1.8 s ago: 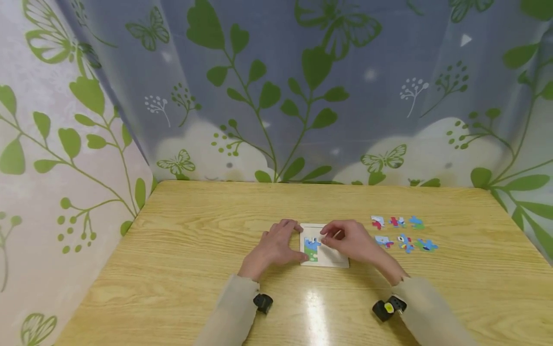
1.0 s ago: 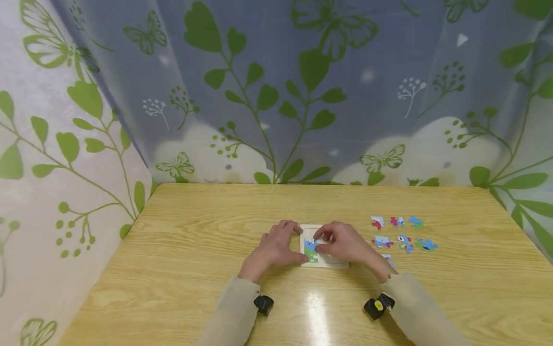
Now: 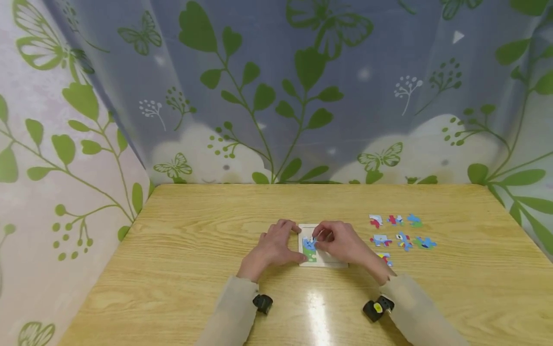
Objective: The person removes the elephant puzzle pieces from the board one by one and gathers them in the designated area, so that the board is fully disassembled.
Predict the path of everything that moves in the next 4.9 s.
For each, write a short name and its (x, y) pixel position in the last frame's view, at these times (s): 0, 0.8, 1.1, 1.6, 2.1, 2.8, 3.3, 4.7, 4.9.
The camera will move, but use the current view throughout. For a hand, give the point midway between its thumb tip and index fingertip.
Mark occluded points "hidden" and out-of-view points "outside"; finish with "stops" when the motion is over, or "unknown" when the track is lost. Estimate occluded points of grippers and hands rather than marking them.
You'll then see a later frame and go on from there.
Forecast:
blue puzzle piece: (309, 244) (309, 245) (313, 243) (337, 244) (365, 246) (392, 254) (405, 263) (412, 263) (412, 263)
right hand: (313, 238) (313, 236) (317, 235) (341, 235) (365, 238) (391, 245) (403, 254) (401, 248) (391, 246)

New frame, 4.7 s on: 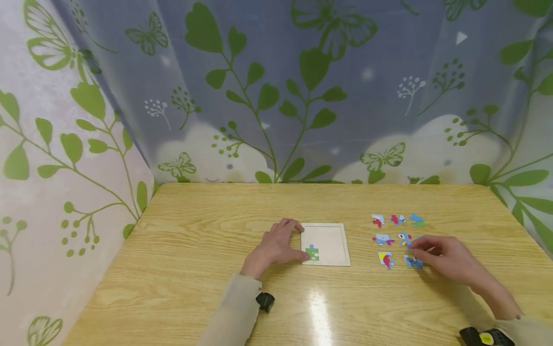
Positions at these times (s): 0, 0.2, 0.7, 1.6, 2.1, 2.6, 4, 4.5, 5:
right hand: (403, 248) (393, 245) (376, 242) (336, 243) (322, 245) (317, 249) (318, 247) (317, 247) (323, 246)

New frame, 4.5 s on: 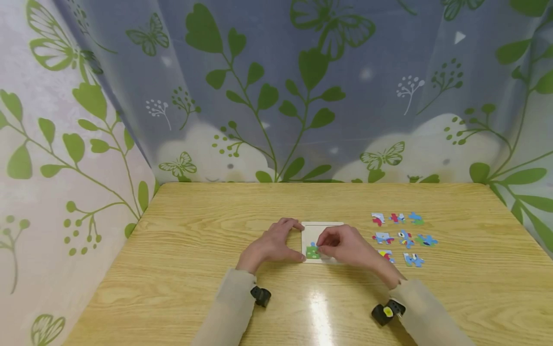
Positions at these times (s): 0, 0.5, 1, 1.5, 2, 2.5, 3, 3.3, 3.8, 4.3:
green puzzle piece: (313, 252) (320, 251) (333, 252) (357, 253) (381, 252) (405, 254) (424, 257) (433, 259) (435, 261) hidden
right hand: (317, 246) (323, 244) (336, 245) (358, 245) (381, 244) (403, 245) (421, 248) (426, 250) (430, 251) unknown

